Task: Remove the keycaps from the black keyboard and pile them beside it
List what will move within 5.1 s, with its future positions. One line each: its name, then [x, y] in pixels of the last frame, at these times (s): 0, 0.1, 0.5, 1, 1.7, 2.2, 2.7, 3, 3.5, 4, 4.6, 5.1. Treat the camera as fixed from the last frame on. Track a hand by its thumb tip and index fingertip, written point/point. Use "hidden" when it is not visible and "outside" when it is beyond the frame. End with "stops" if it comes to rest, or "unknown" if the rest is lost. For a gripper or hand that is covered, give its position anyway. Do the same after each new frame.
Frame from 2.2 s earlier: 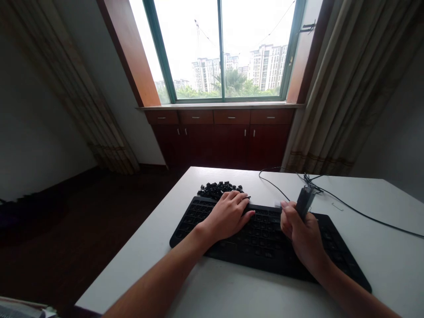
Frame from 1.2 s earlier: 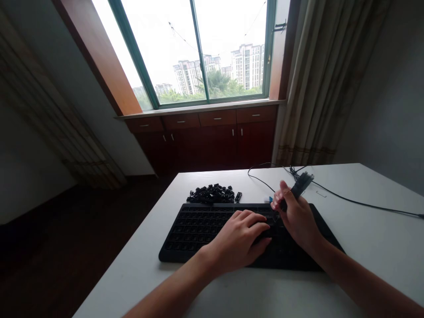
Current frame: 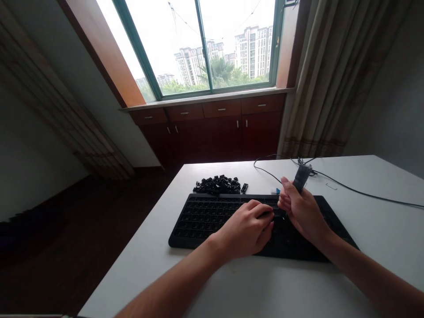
dark keycap puller with brush end: [296, 187] [295, 189] [287, 187] [281, 193] [263, 195] [256, 190] [251, 188] [252, 188] [253, 189] [251, 187] [238, 189] [256, 189]
left hand: [273, 226]/[280, 221] [273, 225]/[279, 222] [271, 222]/[278, 219] [295, 218]/[280, 188] [271, 193]/[274, 189] [265, 189]/[271, 187] [256, 184]/[268, 188] [257, 185]/[269, 186] [257, 186]/[269, 187] [256, 185]/[267, 188] [227, 177]/[245, 186] [258, 185]/[275, 203]
right hand: [281, 177]/[289, 195] [281, 178]/[288, 195] [274, 183]/[281, 200] [264, 190]/[272, 203] [260, 201]/[254, 190] [264, 199]/[253, 186] [259, 194]/[249, 188] [262, 195]/[252, 188] [262, 196]/[251, 188] [261, 195]/[252, 184] [270, 218]/[273, 211] [272, 198]/[269, 197]

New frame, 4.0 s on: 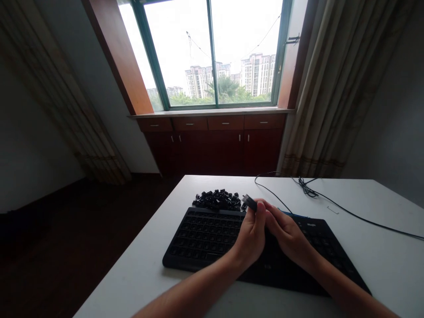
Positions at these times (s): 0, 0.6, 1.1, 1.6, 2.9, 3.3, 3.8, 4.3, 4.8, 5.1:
dark keycap puller with brush end: [254, 207] [242, 208] [260, 210] [255, 209] [297, 199] [301, 200] [305, 201] [296, 202] [298, 206] [288, 206]
left hand: [260, 206]/[271, 209] [232, 195]/[249, 205] [262, 206]/[279, 226] [261, 203]/[276, 214] [240, 203]/[241, 204] [257, 215]/[259, 213] [276, 235]/[275, 230] [273, 231]/[273, 231] [275, 231]/[274, 232] [274, 235]/[274, 213]
right hand: [265, 216]/[255, 204] [273, 243]/[276, 234] [276, 220]/[272, 219] [276, 212]/[270, 204] [287, 200]/[290, 203] [289, 199]/[287, 200] [296, 198]/[296, 198] [287, 203]/[285, 203] [287, 205]/[287, 205] [280, 206]/[276, 208]

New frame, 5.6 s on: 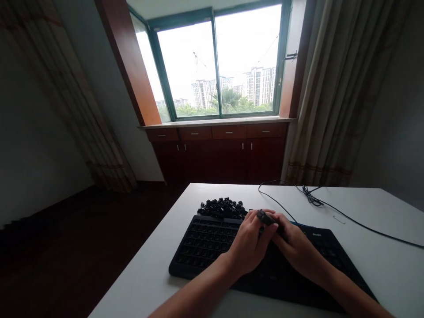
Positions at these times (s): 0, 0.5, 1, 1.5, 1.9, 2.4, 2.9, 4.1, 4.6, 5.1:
dark keycap puller with brush end: [268, 222] [266, 223] [268, 223] [270, 227] [268, 224] [269, 209] [306, 218] [316, 208] [337, 199] [329, 216]
left hand: [274, 227]/[280, 219] [270, 226]/[279, 218] [272, 228]/[280, 221] [275, 233]/[285, 224] [272, 229]/[280, 224] [270, 221]/[268, 208] [279, 249]/[276, 242] [267, 218]/[268, 222] [288, 305]/[285, 234] [285, 311]/[284, 234]
right hand: [268, 229]/[263, 219] [272, 232]/[263, 218] [264, 229]/[260, 223] [271, 232]/[260, 227] [266, 230]/[258, 227] [273, 223]/[270, 212] [283, 213]/[283, 209] [295, 203]/[289, 205] [321, 201]/[315, 199] [324, 220]/[332, 224]

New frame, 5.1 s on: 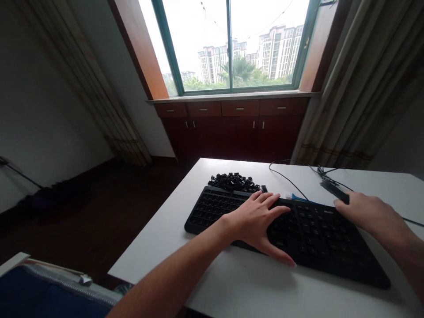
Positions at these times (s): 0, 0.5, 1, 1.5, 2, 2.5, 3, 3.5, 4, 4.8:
dark keycap puller with brush end: [342, 196] [330, 196] [317, 196] [321, 189] [339, 187] [315, 188] [314, 191] [312, 190] [315, 193] [307, 181]
black keyboard: [277, 231] [265, 229] [247, 229] stops
left hand: [289, 269]/[293, 208] [290, 268]/[292, 206] [293, 268]/[292, 204] [285, 273]/[293, 202] [285, 272]/[295, 200] [291, 274]/[295, 199] [298, 252]/[292, 204] [298, 250]/[291, 205] [262, 175]/[270, 182] [276, 208]/[278, 205]
right hand: [335, 200]/[342, 204] [323, 199]/[329, 199] [313, 199]/[314, 200] [310, 188]/[316, 197] [327, 177]/[320, 189] [309, 183]/[304, 185] [307, 185]/[300, 185] [306, 184]/[300, 191] [307, 185]/[300, 185] [299, 175]/[298, 182]

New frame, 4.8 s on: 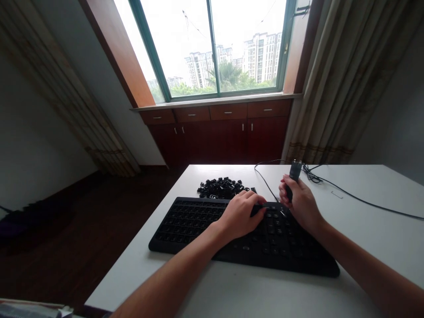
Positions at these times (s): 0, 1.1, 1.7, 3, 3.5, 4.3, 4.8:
dark keycap puller with brush end: [291, 181] [297, 184] [294, 183] [291, 185] [289, 185] [284, 181] [278, 180]
left hand: [265, 210]/[267, 206] [269, 214]/[278, 210] [270, 215]/[279, 212] [274, 215]/[277, 212] [272, 209]/[272, 209] [273, 215]/[271, 201] [285, 190]/[280, 183]
right hand: [284, 175]/[284, 182] [290, 177]/[293, 186] [283, 176]/[287, 180] [281, 177]/[284, 180] [280, 178]/[284, 193] [272, 176]/[283, 195] [265, 179]/[268, 192]

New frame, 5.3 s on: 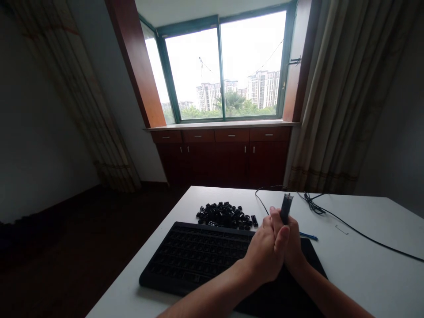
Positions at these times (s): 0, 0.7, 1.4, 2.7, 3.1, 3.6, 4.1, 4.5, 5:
dark keycap puller with brush end: [284, 215] [309, 211] [299, 210] [296, 215] [294, 216] [291, 215] [287, 212] [294, 218] [287, 219]
left hand: [286, 230]/[281, 212] [273, 241]/[275, 236] [263, 229]/[266, 230] [276, 243]/[273, 236] [267, 237]/[272, 237] [268, 239]/[272, 238] [270, 242]/[275, 242] [270, 242]/[276, 238] [270, 240]/[273, 237]
right hand: [268, 209]/[274, 227] [292, 200]/[303, 221] [281, 202]/[290, 222] [284, 200]/[290, 217] [281, 203]/[293, 225] [277, 202]/[289, 221] [273, 203]/[286, 220] [278, 205]/[287, 226] [276, 207]/[283, 222]

